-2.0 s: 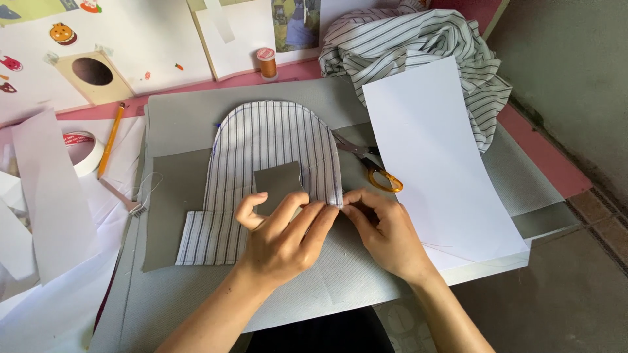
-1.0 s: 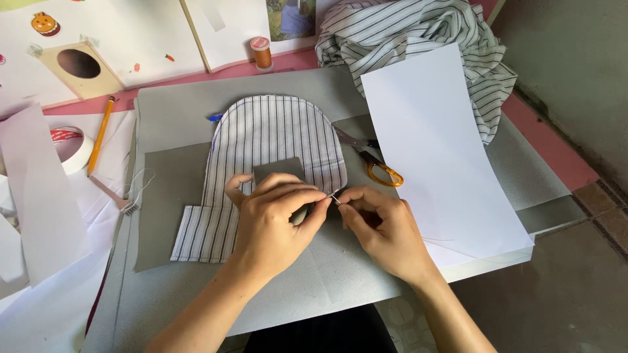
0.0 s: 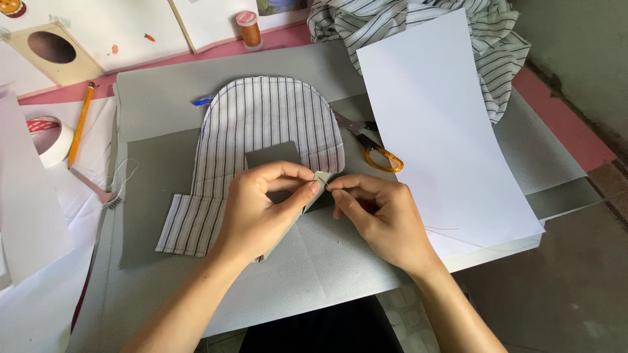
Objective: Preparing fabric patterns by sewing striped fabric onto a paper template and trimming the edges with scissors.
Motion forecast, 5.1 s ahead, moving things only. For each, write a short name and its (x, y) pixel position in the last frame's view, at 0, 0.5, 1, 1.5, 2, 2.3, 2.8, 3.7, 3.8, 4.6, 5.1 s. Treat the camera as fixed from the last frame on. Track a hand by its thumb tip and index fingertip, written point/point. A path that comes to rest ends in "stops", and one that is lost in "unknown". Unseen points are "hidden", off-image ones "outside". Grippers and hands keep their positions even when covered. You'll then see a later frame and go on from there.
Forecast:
long striped fabric strip with gray backing: (211, 225) (211, 225) (222, 220) (228, 214) (231, 212) (230, 212) (222, 221) (196, 240) (193, 241) (187, 239) (184, 239)
threaded sewing needle: (324, 182) (324, 184) (352, 168) (347, 201) (346, 200) (341, 201) (341, 190) hidden hidden (342, 225) (342, 225)
left hand: (314, 185)/(317, 177) (314, 185)/(316, 180) (325, 203)/(332, 217) (331, 198)/(334, 212) (333, 196)/(337, 210) (332, 194)/(334, 207) (330, 194)/(331, 194) (314, 199)/(317, 197) (314, 200)/(318, 199) (310, 220)/(316, 211) (307, 236)/(313, 236)
right hand: (338, 193)/(325, 191) (338, 193)/(325, 191) (371, 170)/(355, 163) (357, 190)/(346, 193) (352, 191)/(341, 195) (347, 193)/(336, 195) (345, 176)/(339, 183) (334, 205)/(324, 193) (330, 204)/(320, 197) (359, 202)/(337, 189) (375, 158)/(371, 154)

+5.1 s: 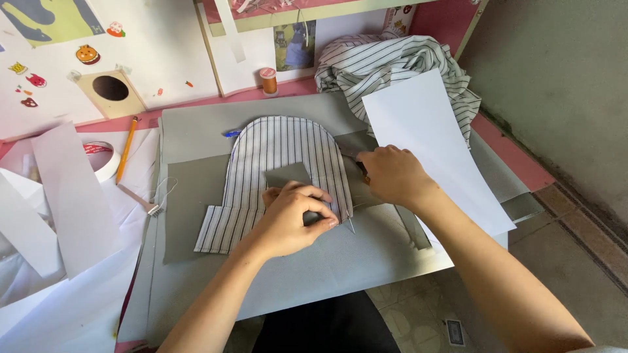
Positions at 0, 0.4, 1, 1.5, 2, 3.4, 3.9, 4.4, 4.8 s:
long striped fabric strip with gray backing: (238, 227) (238, 226) (236, 224) (232, 222) (229, 220) (225, 220) (226, 220) (225, 217) (276, 231)
orange-handled scissors: (355, 158) (356, 160) (371, 146) (426, 89) (402, 153) (370, 218) (371, 219) (393, 196) (401, 126)
short scrap of thread: hidden hidden hidden hidden hidden (312, 239) (313, 240) (320, 237) (310, 189)
left hand: (330, 225)/(333, 226) (327, 221)/(330, 221) (322, 228)/(325, 231) (317, 232)/(318, 234) (309, 243)/(307, 247) (304, 253)/(309, 250) (306, 255)/(309, 250) (308, 242)/(312, 237) (305, 200)/(305, 193)
right hand: (375, 173)/(372, 172) (362, 183)/(369, 184) (366, 156)/(373, 146) (424, 98)/(416, 80) (431, 167)/(395, 146) (402, 223)/(380, 209) (401, 222)/(381, 212) (416, 205)/(400, 190) (388, 153)/(404, 122)

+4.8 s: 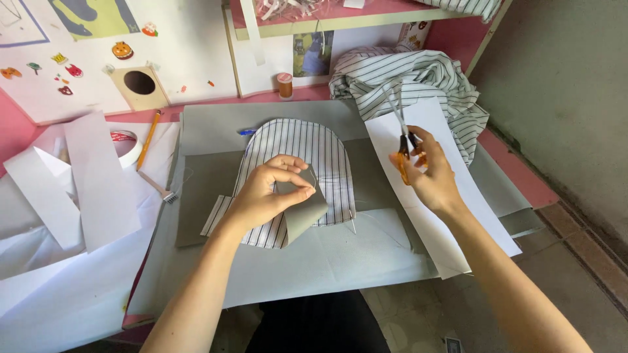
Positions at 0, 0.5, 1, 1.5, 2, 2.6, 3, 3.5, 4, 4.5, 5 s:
long striped fabric strip with gray backing: (280, 227) (287, 213) (287, 213) (287, 213) (279, 182) (244, 234) (248, 234) (251, 233) (273, 241) (285, 259) (276, 247)
orange-handled scissors: (405, 135) (374, 147) (374, 151) (365, 153) (370, 155) stops
threaded sewing needle: (353, 226) (353, 226) (353, 226) (353, 226) (348, 224) (347, 211) (347, 212) (375, 171) (363, 185) (359, 199) (357, 201)
short scrap of thread: (315, 187) (311, 145) hidden hidden hidden hidden hidden hidden hidden hidden hidden
left hand: (309, 197)/(310, 191) (311, 146)/(311, 146) outside (298, 163)/(275, 153) (286, 155)/(278, 143) (314, 227)/(324, 227) (316, 248)/(335, 235) (319, 241)/(332, 234) (346, 238)/(348, 230) (366, 237)/(360, 232) (352, 238)/(350, 221)
right hand: (391, 160)/(409, 132) (382, 168)/(394, 144) (381, 166)/(389, 145) (373, 173)/(378, 162) (346, 212)/(345, 211) (346, 207)/(345, 214) (346, 200)/(346, 210) (390, 157)/(386, 166) (369, 175)/(366, 181) (362, 183)/(361, 187) (361, 185)/(361, 189)

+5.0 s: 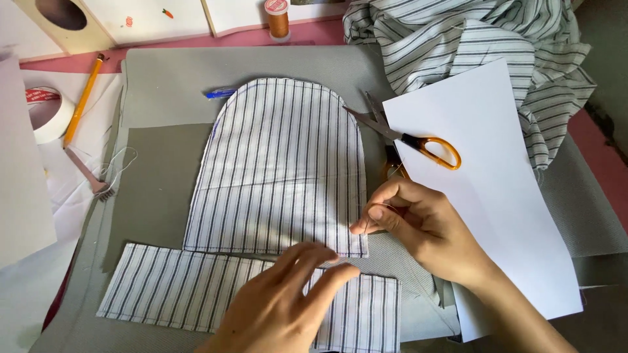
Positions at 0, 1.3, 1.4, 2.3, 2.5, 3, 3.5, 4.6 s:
long striped fabric strip with gray backing: (235, 292) (199, 282) (199, 281) (230, 284) (276, 298) (280, 296) (274, 299) (288, 305)
left hand: (348, 312)/(348, 275) (332, 283)/(333, 269) (332, 282)/(334, 267) (358, 278)/(357, 258) (300, 257)/(298, 237) (162, 276)/(151, 265) (152, 254)/(160, 256) (317, 269)/(312, 270)
right hand: (373, 213)/(372, 217) (369, 220)/(363, 225) (369, 220)/(363, 225) (372, 218)/(366, 223) (373, 218)/(365, 223) (371, 215)/(366, 221) (371, 214)/(367, 220) (365, 223)/(357, 226)

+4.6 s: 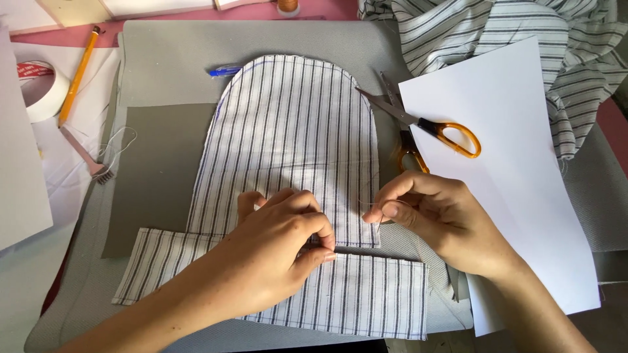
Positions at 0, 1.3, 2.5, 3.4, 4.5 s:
long striped fabric strip with gray backing: (299, 294) (239, 269) stops
threaded sewing needle: (380, 221) (376, 237) stops
left hand: (330, 257)/(324, 259) (370, 252)/(353, 233) (374, 260)/(355, 244) stops
right hand: (384, 211)/(375, 213) (380, 228)/(372, 230) (381, 227)/(374, 231) (388, 231)/(382, 229) (386, 235)/(379, 231)

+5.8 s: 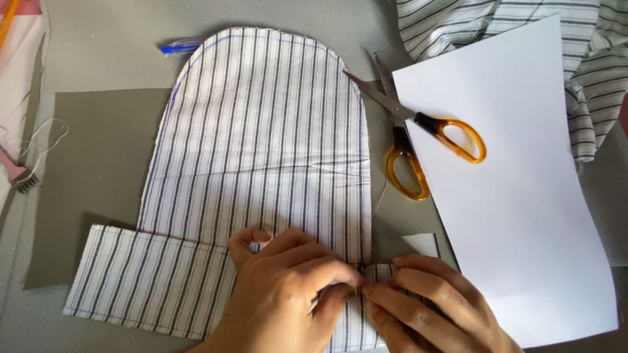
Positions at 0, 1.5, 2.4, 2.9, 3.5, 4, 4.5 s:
long striped fabric strip with gray backing: (211, 292) (207, 294) (176, 313) (170, 314) (147, 307) (90, 350) (109, 316)
threaded sewing needle: (356, 291) (364, 281) hidden hidden hidden hidden hidden
left hand: (343, 282)/(351, 289) (351, 283)/(348, 284) outside/(360, 312) (346, 341)/(360, 306) (338, 334)/(347, 306) (341, 352)/(376, 319) (334, 344)/(355, 340)
right hand: (382, 303)/(367, 302) (374, 302)/(377, 288) (374, 265)/(380, 279) (365, 260)/(368, 258) (361, 251)/(364, 235) (359, 271)/(363, 255) (362, 254)/(359, 239)

